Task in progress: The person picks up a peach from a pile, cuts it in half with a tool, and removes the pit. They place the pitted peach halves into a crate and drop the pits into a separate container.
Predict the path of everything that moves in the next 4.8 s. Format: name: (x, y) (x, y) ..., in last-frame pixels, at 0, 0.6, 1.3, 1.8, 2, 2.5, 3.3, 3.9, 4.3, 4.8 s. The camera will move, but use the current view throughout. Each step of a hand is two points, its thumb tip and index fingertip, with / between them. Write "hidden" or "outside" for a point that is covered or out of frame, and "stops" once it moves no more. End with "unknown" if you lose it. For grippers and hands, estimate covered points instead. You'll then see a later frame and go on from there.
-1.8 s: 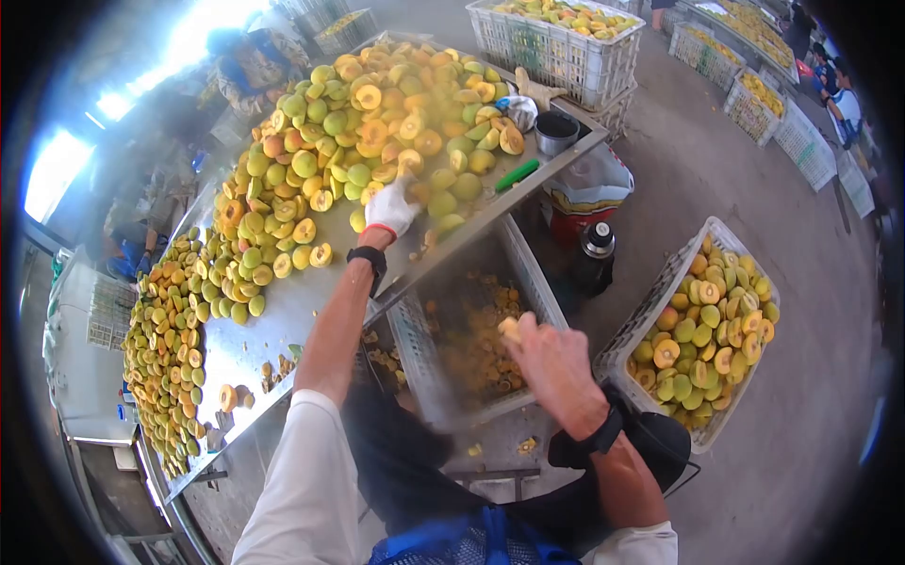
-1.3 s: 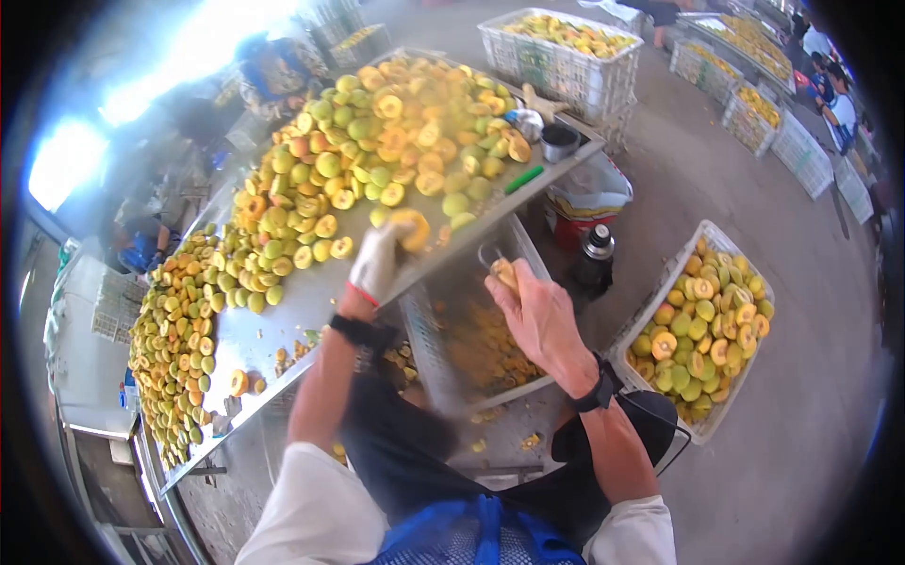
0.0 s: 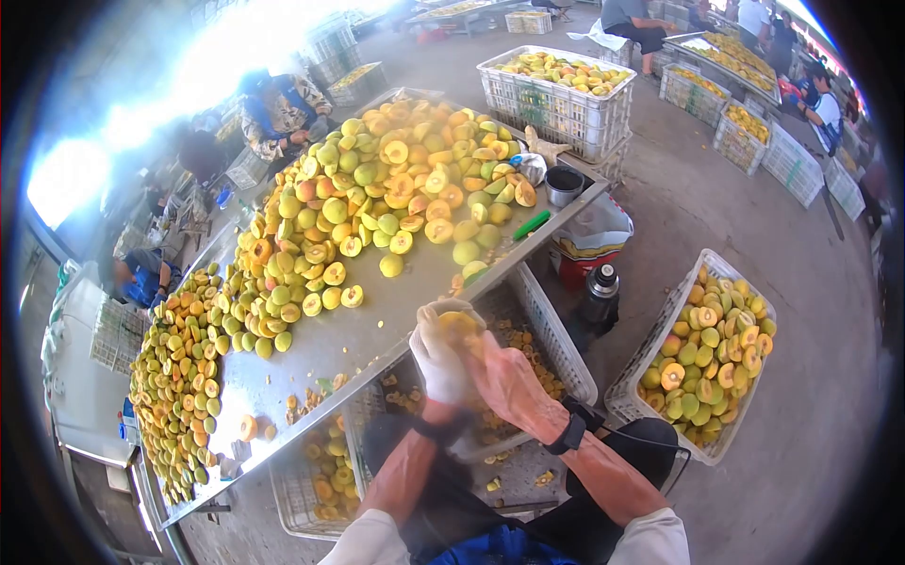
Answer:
pitting tool with wooden handle: (474, 343) (477, 352) (461, 359) (474, 363) (511, 369) (495, 377) (496, 356) (480, 347) (480, 343) (474, 364)
peach half: (455, 328) (466, 338) (453, 334) (436, 320) (397, 332) hidden hidden hidden hidden hidden
green-skinned peach half: (392, 264) (392, 264) (392, 264) (392, 264) (392, 264) (392, 264) (392, 263) (462, 335) (464, 330) (457, 345)
left hand: (424, 307)/(464, 306) (446, 308)/(477, 330) (427, 297)/(472, 321) (398, 299)/(441, 302) (364, 303)/(406, 311) (291, 406)/(294, 403) (391, 268)/(389, 256) (436, 317)/(472, 308) (434, 316)/(469, 306) (428, 316)/(467, 329)
right hand: (463, 359)/(480, 352) (472, 369)/(474, 359) (455, 361)/(475, 392) (466, 386)/(480, 382) (509, 381)/(530, 376) (494, 388)/(517, 383) (493, 370)/(513, 367) (477, 362)/(495, 352) (477, 356)/(492, 348) (466, 374)/(470, 369)

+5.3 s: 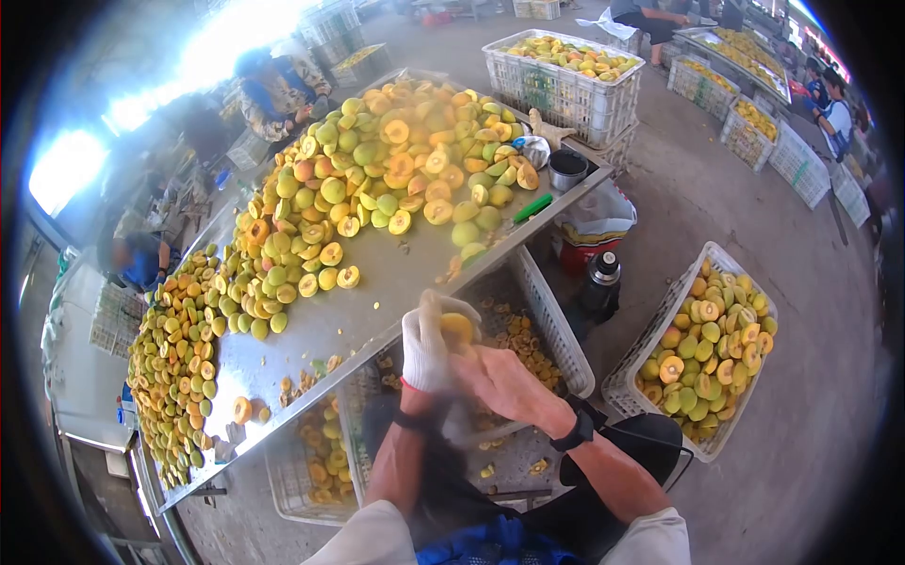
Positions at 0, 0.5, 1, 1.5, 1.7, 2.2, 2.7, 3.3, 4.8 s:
pitting tool with wooden handle: (465, 352) (458, 338) (481, 321) (478, 325) (479, 321) (490, 319) (475, 321) (462, 325) (480, 334)
green-skinned peach half: (455, 329) (450, 309) hidden hidden hidden hidden hidden hidden hidden
peach half: (400, 222) (400, 222) (400, 222) (400, 222) (400, 222) (407, 222) (450, 305) (447, 306) hidden
left hand: (424, 288)/(471, 313) (407, 281)/(460, 288) (272, 378)/(276, 383) (361, 270)/(357, 272) (383, 239)/(377, 242) (416, 224)/(404, 223) (433, 269)/(467, 278) (413, 286)/(456, 286) (273, 393)/(272, 393)
right hand: (458, 354)/(464, 367) (468, 347)/(470, 388) (477, 336)/(479, 365) (472, 335)/(481, 361) (474, 333)/(478, 357) (488, 333)/(495, 348) (468, 333)/(481, 338) (452, 334)/(457, 331) (475, 345)/(483, 378)

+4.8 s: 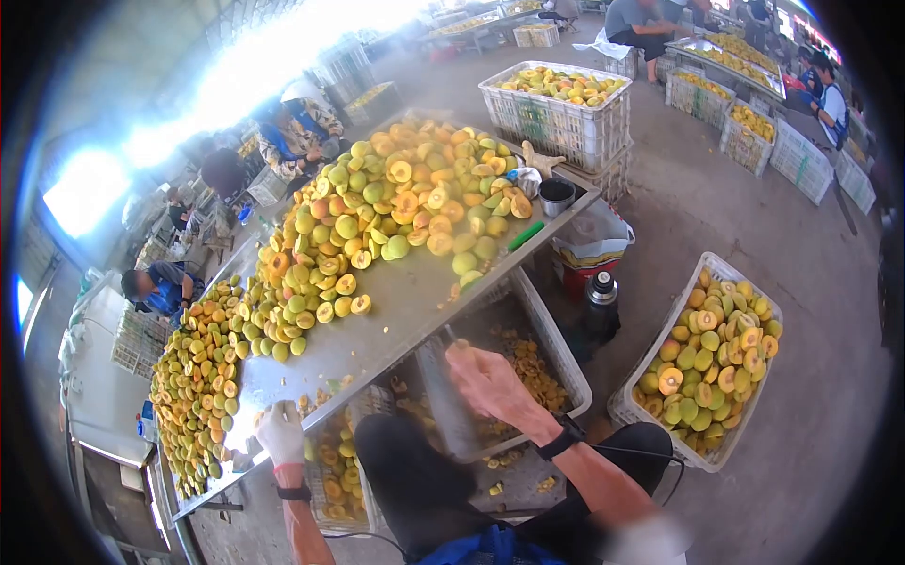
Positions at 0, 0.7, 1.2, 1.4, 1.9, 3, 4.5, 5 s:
pitting tool with wooden handle: (458, 343) (489, 308) (513, 305) (507, 308) (464, 337) (463, 325) (446, 351) (454, 347)
orange peach half: (520, 206) (520, 206) (519, 191) (504, 213) (442, 314) (444, 309) (444, 332) (455, 325)
left hand: (289, 401)/(288, 402) (498, 222)/(493, 217) (522, 205)/(521, 196) (505, 215)/(499, 205) (421, 299)/(446, 291) (421, 285)/(458, 290) (433, 302)/(460, 323) (442, 293)/(466, 301)
right hand: (453, 352)/(463, 382) (485, 317)/(488, 341) (508, 305)/(506, 318) (506, 316)/(508, 329) (458, 347)/(476, 349) (456, 332)/(472, 338) (445, 351)/(463, 386) (451, 351)/(459, 380)

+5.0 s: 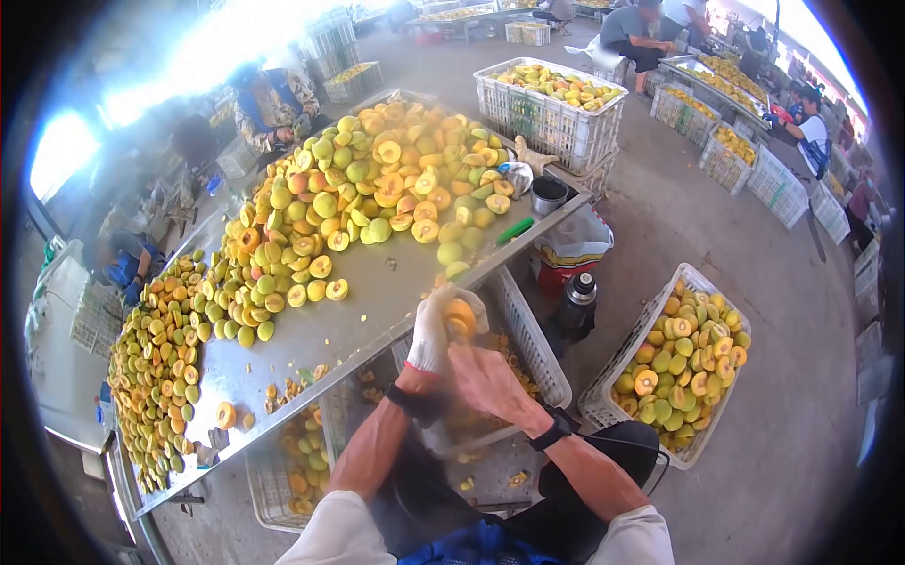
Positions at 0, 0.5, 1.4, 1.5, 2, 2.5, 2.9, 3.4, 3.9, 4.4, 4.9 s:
pitting tool with wooden handle: (460, 343) (456, 353) (483, 401) (490, 414) (468, 370) (497, 318) (478, 309) (457, 321) (453, 316) (453, 329) (450, 342)
orange peach half: (458, 319) (458, 331) (285, 404) hidden hidden hidden hidden hidden hidden hidden hidden
peach half: (424, 230) (424, 230) (424, 230) (424, 230) (424, 230) (424, 228) (421, 247) (439, 306) (434, 292) (439, 305) (444, 320)
left hand: (447, 285)/(471, 295) (457, 301)/(478, 334) (281, 387)/(293, 387) (281, 425)/(279, 424) (352, 297)/(351, 294) (430, 232)/(417, 226) (424, 252)/(420, 247) (427, 294)/(449, 285) (410, 275)/(438, 274) (413, 284)/(445, 286) (439, 302)/(460, 318)
right hand: (457, 347)/(463, 378) (457, 351)/(478, 388) (487, 414)/(497, 410) (496, 428)/(504, 420) (476, 382)/(488, 375) (501, 329)/(511, 322) (480, 324)/(490, 316) (455, 338)/(473, 337) (445, 332)/(461, 332) (446, 341)/(460, 342) (444, 356)/(461, 381)

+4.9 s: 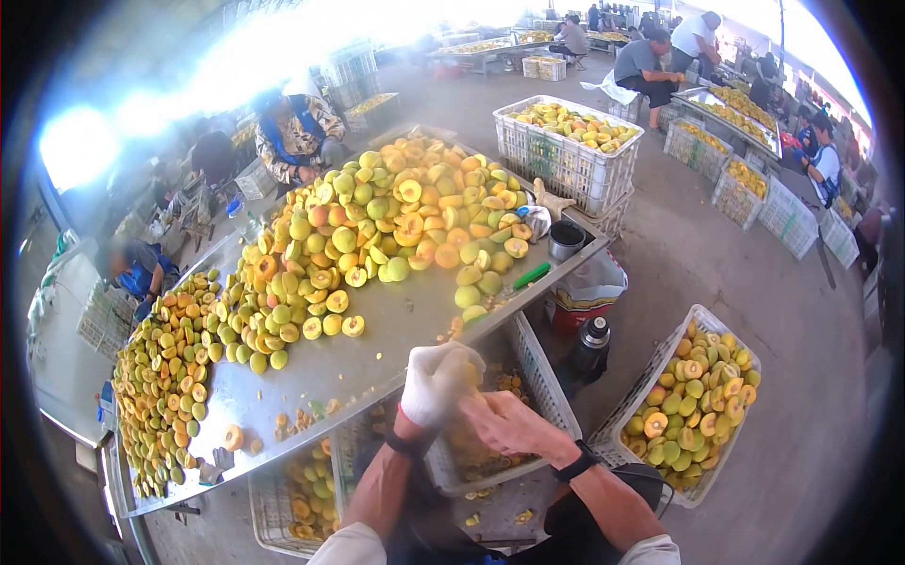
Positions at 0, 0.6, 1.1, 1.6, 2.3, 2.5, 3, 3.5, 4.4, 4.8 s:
pitting tool with wooden handle: (468, 390) (457, 397) (462, 392) (482, 398) (474, 400) (470, 398) (472, 382) (482, 379) (494, 365) (476, 381)
peach half: (464, 370) (457, 375) (469, 370) (432, 340) hidden hidden hidden hidden hidden hidden
green-skinned peach half: (397, 268) (397, 268) (397, 268) (397, 268) (397, 268) (397, 268) (397, 268) (407, 271) (477, 352) (461, 363)
left hand: (460, 353)/(479, 367) (456, 348)/(476, 366) (467, 341)/(484, 366) (403, 313)/(434, 317) (292, 421)/(286, 418) (323, 362)/(319, 361) (349, 281)/(345, 280) (407, 280)/(404, 264) (454, 334)/(483, 328) (430, 334)/(466, 341)
right hand: (462, 403)/(476, 427) (458, 395)/(481, 428) (464, 394)/(477, 427) (481, 412)/(500, 407) (468, 411)/(488, 406) (470, 408)/(487, 403) (470, 392)/(491, 390) (481, 388)/(499, 386) (492, 380)/(503, 372) (470, 391)/(484, 391)

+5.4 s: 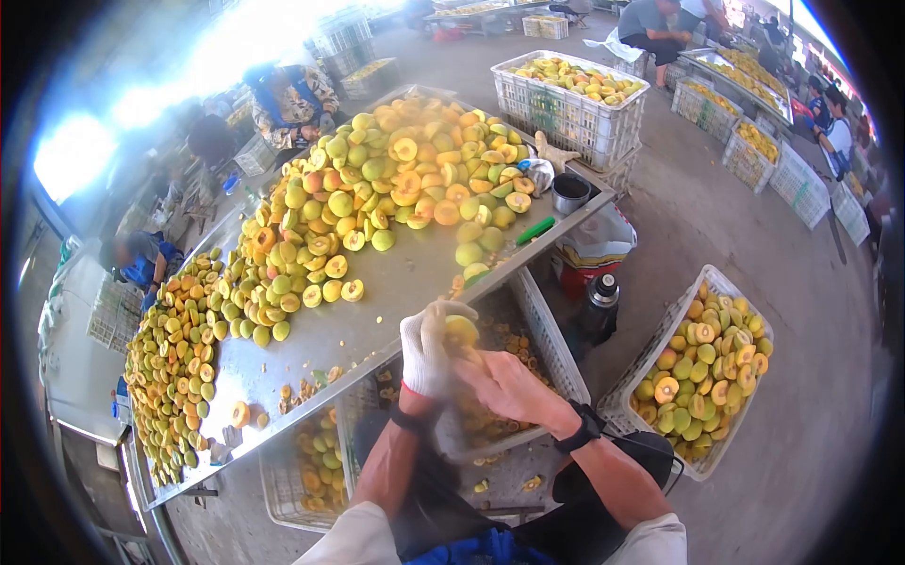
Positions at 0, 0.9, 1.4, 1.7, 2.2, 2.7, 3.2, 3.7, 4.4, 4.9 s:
pitting tool with wooden handle: (467, 355) (470, 362) (462, 370) (463, 369) (464, 368) (460, 373) (459, 372) (458, 365) (456, 374) (466, 367)
green-skinned peach half: (460, 332) (472, 341) (465, 351) (467, 350) (469, 349) (462, 355) (462, 353) (463, 347) (300, 377) hidden
left hand: (436, 299)/(471, 317) (445, 306)/(477, 320) (425, 321)/(464, 330) (427, 321)/(462, 332) (426, 326)/(466, 331) (440, 321)/(474, 340) (447, 318)/(479, 337) (441, 311)/(476, 329) (276, 353)/(304, 358) (327, 320)/(326, 319)
right hand: (459, 367)/(464, 370) (462, 368)/(463, 375) (453, 379)/(457, 385) (459, 378)/(471, 388) (459, 379)/(474, 387) (455, 386)/(467, 395) (456, 372)/(480, 405) (454, 374)/(473, 403) (451, 390)/(473, 388) (465, 383)/(487, 379)

